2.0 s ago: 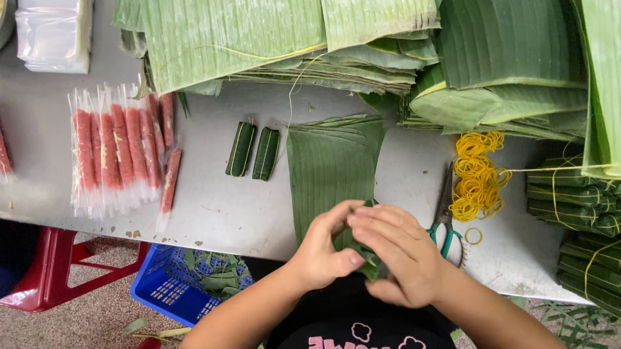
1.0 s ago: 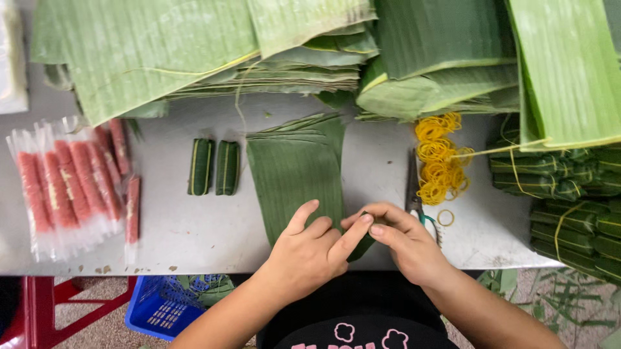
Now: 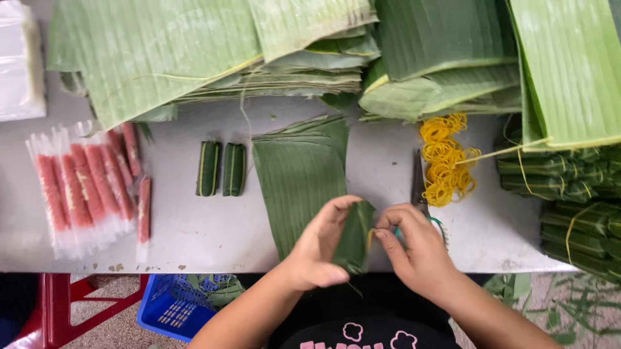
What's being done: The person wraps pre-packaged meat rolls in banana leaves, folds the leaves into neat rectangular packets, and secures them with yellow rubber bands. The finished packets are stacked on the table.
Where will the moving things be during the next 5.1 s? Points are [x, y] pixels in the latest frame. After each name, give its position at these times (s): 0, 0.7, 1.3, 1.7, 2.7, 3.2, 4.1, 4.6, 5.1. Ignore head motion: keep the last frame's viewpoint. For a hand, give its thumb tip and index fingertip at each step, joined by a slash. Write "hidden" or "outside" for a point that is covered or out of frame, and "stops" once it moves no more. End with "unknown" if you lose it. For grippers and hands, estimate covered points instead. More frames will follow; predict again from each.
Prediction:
folded banana leaf packet: [355, 238] [336, 264] [281, 194] [331, 242] [203, 163] [148, 164] stops
yellow rubber band: [371, 236] [362, 206] [306, 216] [356, 207] hidden hidden hidden hidden hidden
pale green banana leaf piece: [312, 23] [312, 23] [312, 23] [312, 23] outside [218, 77] [36, 192] [196, 155] [76, 210]
left hand: [343, 279]/[363, 205] [343, 307]/[333, 207] [293, 222]/[295, 166] [358, 260]/[312, 209] [236, 190]/[201, 136] [227, 136]/[226, 103] [87, 174]/[94, 142] [220, 171]/[226, 149] [77, 208]/[83, 173]
right hand: [381, 233]/[387, 227] [362, 228]/[356, 228] [347, 279]/[343, 258] [356, 228]/[343, 187] [256, 28]/outside [278, 184]/[255, 140] [562, 166]/[529, 155] [260, 106]/[267, 102] [277, 199]/[256, 165]

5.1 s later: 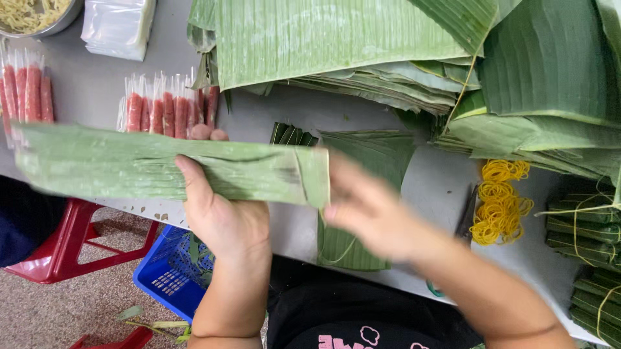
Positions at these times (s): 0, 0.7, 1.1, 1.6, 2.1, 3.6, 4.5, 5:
pale green banana leaf piece: [180, 167] [51, 217] [105, 206] [359, 251] [373, 251] [365, 207] [354, 209] [357, 195]
plastic-wrapped pink meat roll: [204, 173] [204, 173] [204, 173] [204, 173] [204, 173] [353, 228] stops
left hand: [181, 165]/[191, 136] outside/[11, 206] [182, 235]/[186, 221] [360, 226]/[373, 223] [356, 260]/[346, 246] [327, 221]/[337, 215] [343, 240]/[347, 223] [353, 222]/[353, 209]

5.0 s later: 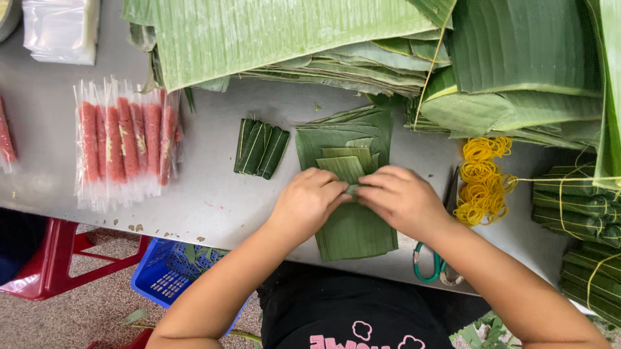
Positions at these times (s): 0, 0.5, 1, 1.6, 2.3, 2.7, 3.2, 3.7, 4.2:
pale green banana leaf piece: [347, 176] [350, 158] [358, 203] [359, 205] [369, 195] hidden hidden hidden hidden
dark green banana leaf wrapper: [349, 199] [349, 199] [353, 186] [355, 188] [359, 188] [365, 186] [361, 160] [365, 180] [360, 201]
left hand: [346, 202]/[344, 189] [350, 192]/[343, 185] [356, 260]/[353, 240] [340, 253]/[349, 237] [361, 217]/[361, 204] [360, 200]/[357, 187] [356, 179]/[355, 159] [368, 195]/[364, 167] [371, 206]/[365, 187]
right hand: [364, 204]/[360, 188] [363, 179]/[352, 158] [371, 223]/[363, 198] [384, 254]/[365, 197] [374, 225]/[371, 202] [374, 205]/[374, 189] [377, 182]/[364, 166] [380, 186]/[374, 148] [371, 241]/[358, 205]

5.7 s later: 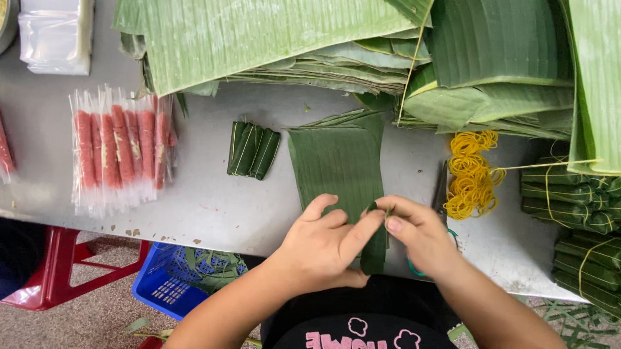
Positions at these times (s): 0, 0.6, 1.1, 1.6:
dark green banana leaf wrapper: [374, 240] [396, 260] [380, 249] [361, 225]
left hand: [363, 273]/[379, 211] [395, 292]/[390, 219] [380, 291]/[371, 208] [362, 265]/[346, 182]
right hand: [384, 220]/[372, 210] [404, 229]/[394, 224] [473, 201]/[477, 195] [395, 208]/[389, 216]

